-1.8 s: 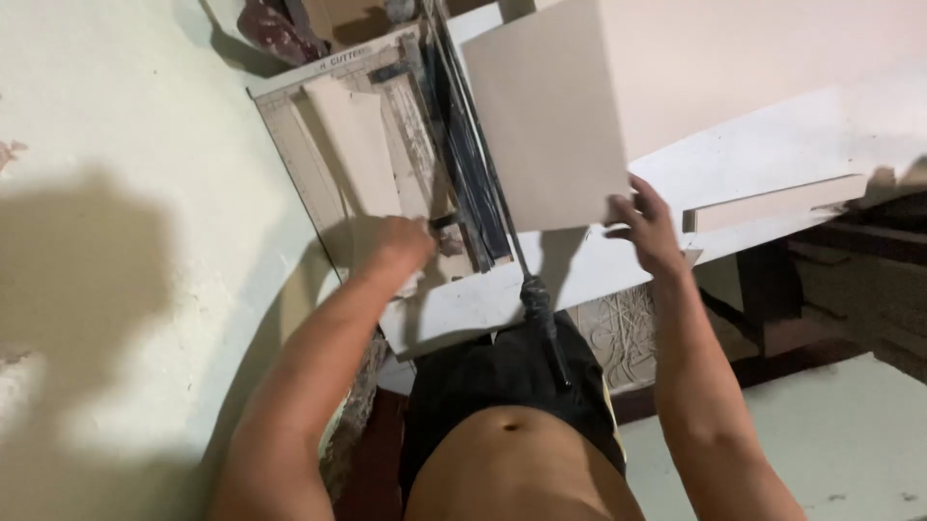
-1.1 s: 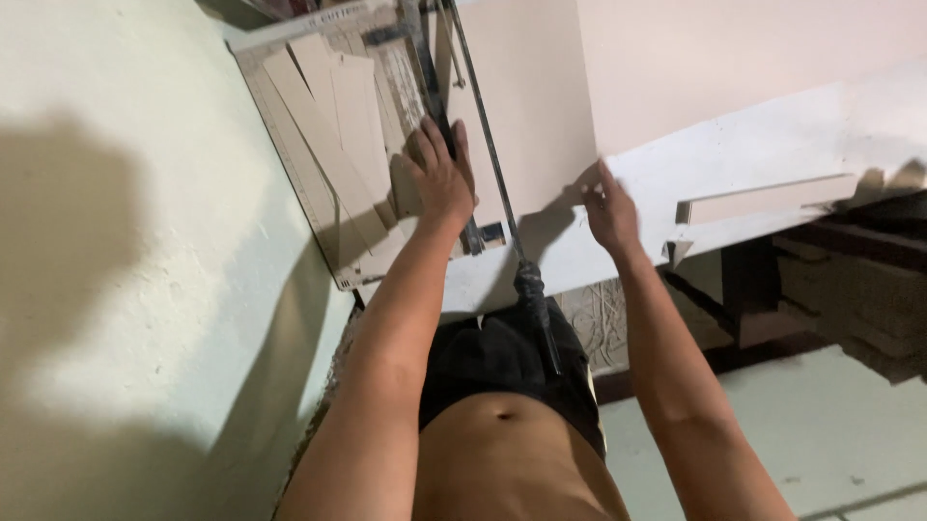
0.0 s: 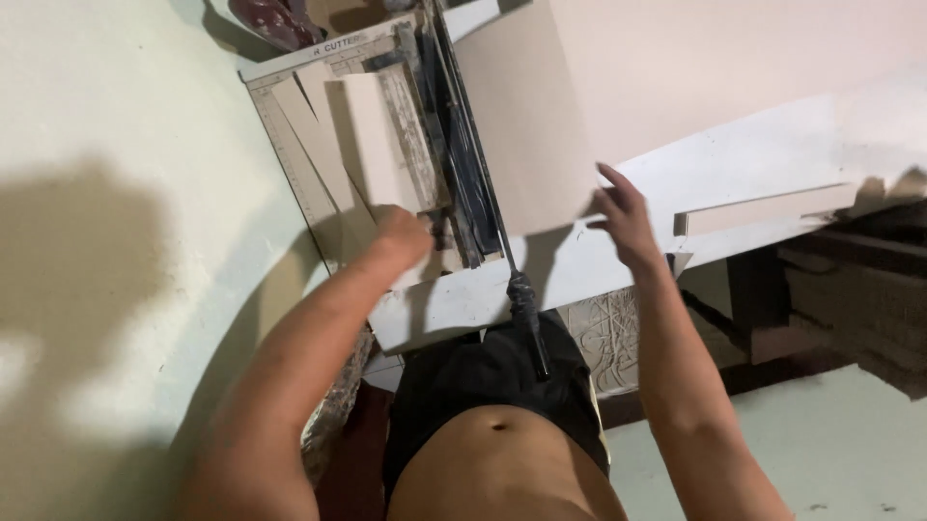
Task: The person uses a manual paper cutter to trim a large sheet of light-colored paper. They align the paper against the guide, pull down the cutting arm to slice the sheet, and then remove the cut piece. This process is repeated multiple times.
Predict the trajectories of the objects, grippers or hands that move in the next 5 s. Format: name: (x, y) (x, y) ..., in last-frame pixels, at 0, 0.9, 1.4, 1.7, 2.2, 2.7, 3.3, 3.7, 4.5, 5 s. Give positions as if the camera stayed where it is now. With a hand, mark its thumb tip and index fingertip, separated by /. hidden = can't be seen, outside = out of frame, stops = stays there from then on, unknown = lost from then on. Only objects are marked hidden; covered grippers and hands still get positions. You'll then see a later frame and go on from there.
small beige paper sheet: (527, 123) (505, 137) (514, 132) (503, 129) (508, 129) (515, 107) (490, 139) (492, 139) (501, 139) (498, 133)
beige paper strip: (382, 152) (362, 158) (362, 158) hidden hidden hidden hidden hidden hidden hidden
beige paper strip: hidden hidden (456, 140) (388, 168) (359, 152) (359, 152) (359, 152) (359, 152) (359, 152) hidden
beige paper strip: hidden hidden hidden hidden hidden hidden hidden hidden (466, 146) (354, 145)
left hand: (409, 249)/(410, 250) (469, 216)/(455, 146) (486, 236)/(475, 244) (448, 258)/(440, 256) (398, 229)/(409, 225) (419, 220)/(422, 214) (470, 208)/(455, 145) (473, 210)/(453, 142) (496, 228)/(494, 233) (402, 232)/(414, 227)
right hand: (598, 190)/(603, 163) (506, 314)/(521, 262) (531, 240)/(537, 237) (516, 230)/(561, 194) (530, 201)/(548, 178) (569, 172)/(564, 156) (545, 195)/(539, 179) (536, 243)/(553, 201) (533, 196)/(520, 195) (510, 188)/(508, 184)

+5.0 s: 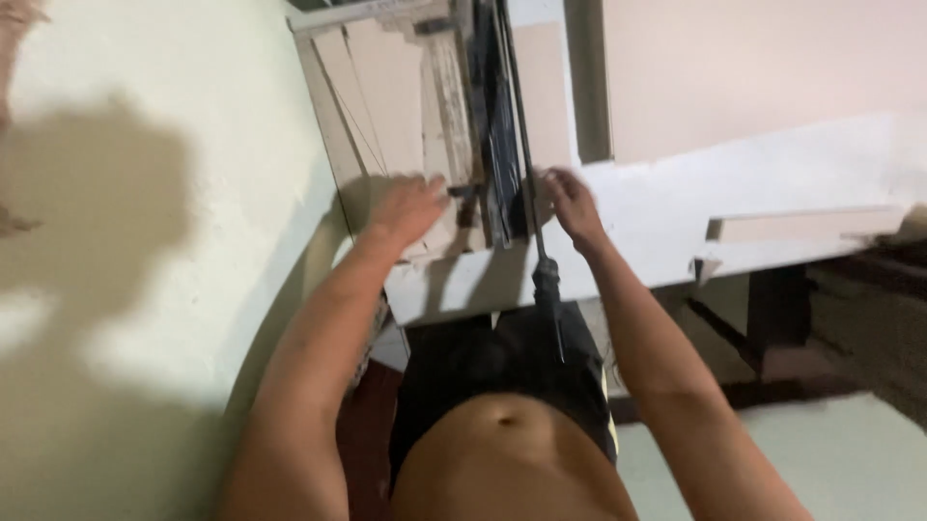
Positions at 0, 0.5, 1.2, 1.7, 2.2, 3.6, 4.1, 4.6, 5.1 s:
small beige paper sheet: (543, 116) (537, 116) (521, 125) (521, 129) (531, 130) (530, 128) (510, 114) (505, 119) (501, 123)
left hand: (431, 207)/(443, 204) (436, 220)/(433, 186) (513, 197)/(505, 136) (496, 192)/(496, 119) (527, 157)/(503, 113) (491, 186)/(492, 158) (507, 193)/(495, 129) (499, 196)/(495, 125) (464, 157)/(477, 149)
right hand: (548, 174)/(545, 170) (549, 195)/(579, 182) (553, 193)/(549, 171) (509, 308)/(567, 240) (536, 305)/(571, 250) (537, 203)/(542, 180) (535, 185)/(526, 177) (525, 290)/(542, 253) (559, 317)/(576, 253)

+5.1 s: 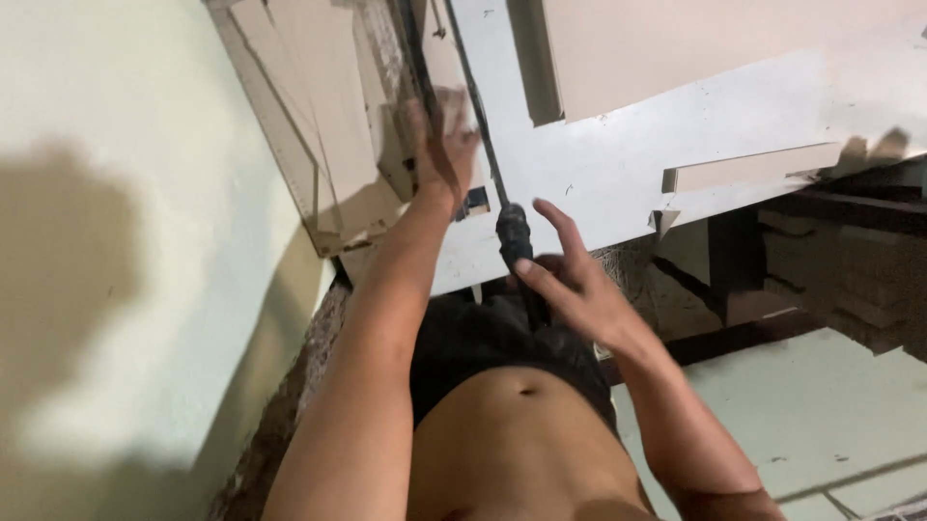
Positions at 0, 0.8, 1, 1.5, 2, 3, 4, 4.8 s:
large beige paper sheet: (695, 41) (695, 41) (695, 41) (695, 41) (695, 41) (695, 41) (712, 27) (668, 63)
pile of beige paper strips: (316, 104) (316, 104) (316, 104) (328, 91) (331, 78) (326, 88) (317, 93) (314, 87)
thin beige paper offcut: hidden (418, 210) (344, 203) hidden hidden hidden hidden hidden
left hand: (416, 118)/(430, 111) (464, 227)/(460, 227) (409, 198)/(405, 201) (370, 89)/(277, 78) (372, 104)/(295, 64) (363, 123)/(308, 115) (373, 177)/(319, 144) (448, 152)/(422, 89)
right hand: (521, 268)/(535, 204) (540, 273)/(535, 210) (574, 229)/(578, 183) (588, 219)/(596, 195) (572, 210)/(578, 195) (564, 206)/(574, 198) (613, 146)/(619, 152) (502, 163)/(505, 175)

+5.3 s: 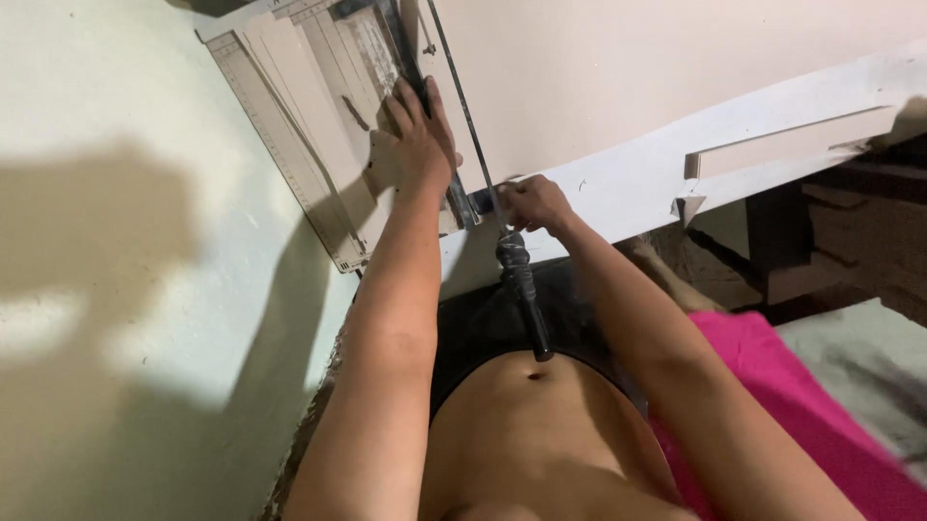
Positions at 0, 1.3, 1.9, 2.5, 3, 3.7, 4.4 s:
large beige paper sheet: (659, 69) (652, 74) (637, 62) (646, 32) stops
left hand: (456, 162)/(425, 78) (450, 159)/(435, 90) (410, 197)/(414, 199) (386, 186)/(307, 151) (379, 192)/(309, 154) stops
right hand: (503, 181)/(507, 208) (499, 265)/(520, 237) (481, 178)/(476, 157) (577, 176)/(642, 157) (630, 141)/(655, 170) (613, 145)/(646, 171) (624, 145)/(650, 173)

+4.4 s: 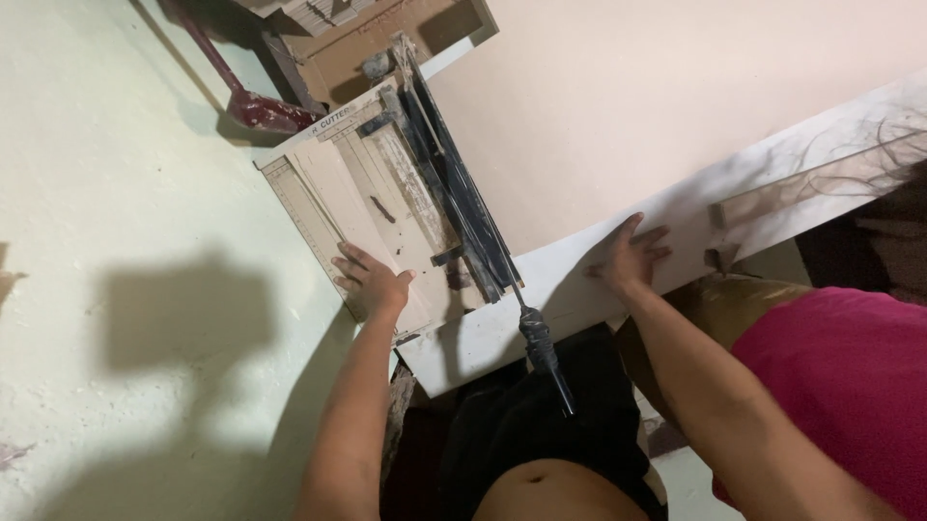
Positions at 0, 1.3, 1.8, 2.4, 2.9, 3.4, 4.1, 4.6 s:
large beige paper sheet: (652, 98) (652, 98) (652, 98) (652, 98) (652, 98) (652, 98) (652, 98) (691, 99)
right hand: (630, 211)/(666, 232) (594, 278)/(643, 216) (588, 276)/(643, 215) (584, 276)/(642, 215) (587, 273)/(641, 213) (590, 271)/(643, 212) (614, 259)/(651, 208) (623, 226)/(630, 227)

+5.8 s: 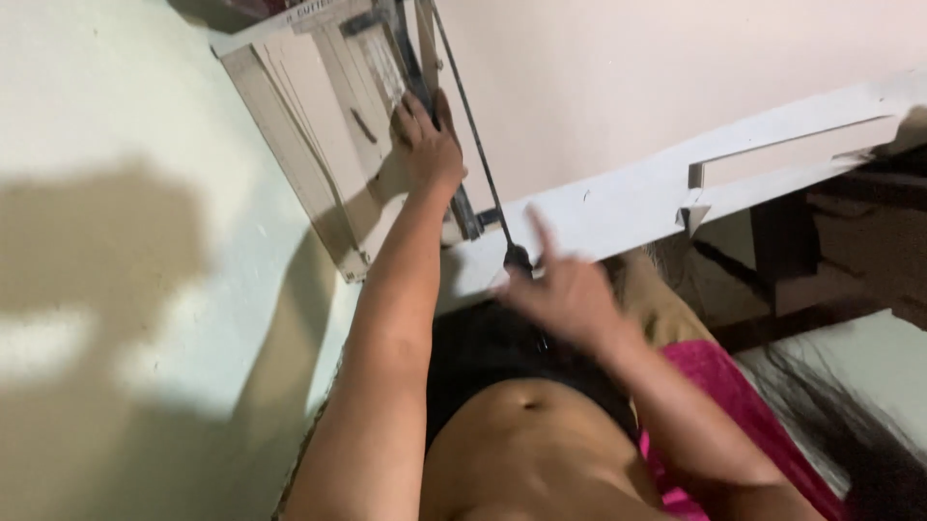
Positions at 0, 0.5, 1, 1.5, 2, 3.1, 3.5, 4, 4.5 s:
large beige paper sheet: (666, 80) (649, 78) (682, 44) (663, 66) (664, 66) (702, 59) (686, 70) (670, 68) (677, 69)
left hand: (459, 170)/(436, 100) (463, 147)/(443, 115) (400, 190)/(397, 173) (467, 187)/(439, 111) (466, 187)/(444, 109) (385, 212)/(391, 207) (479, 191)/(447, 115) (469, 190)/(442, 112) (472, 191)/(455, 130)
right hand: (508, 267)/(531, 214) (499, 306)/(530, 237) (609, 170)/(613, 180) (554, 179)/(553, 199) (516, 284)/(522, 234) (603, 178)/(610, 185) (568, 186)/(571, 190) (523, 258)/(541, 231) (510, 311)/(531, 244)

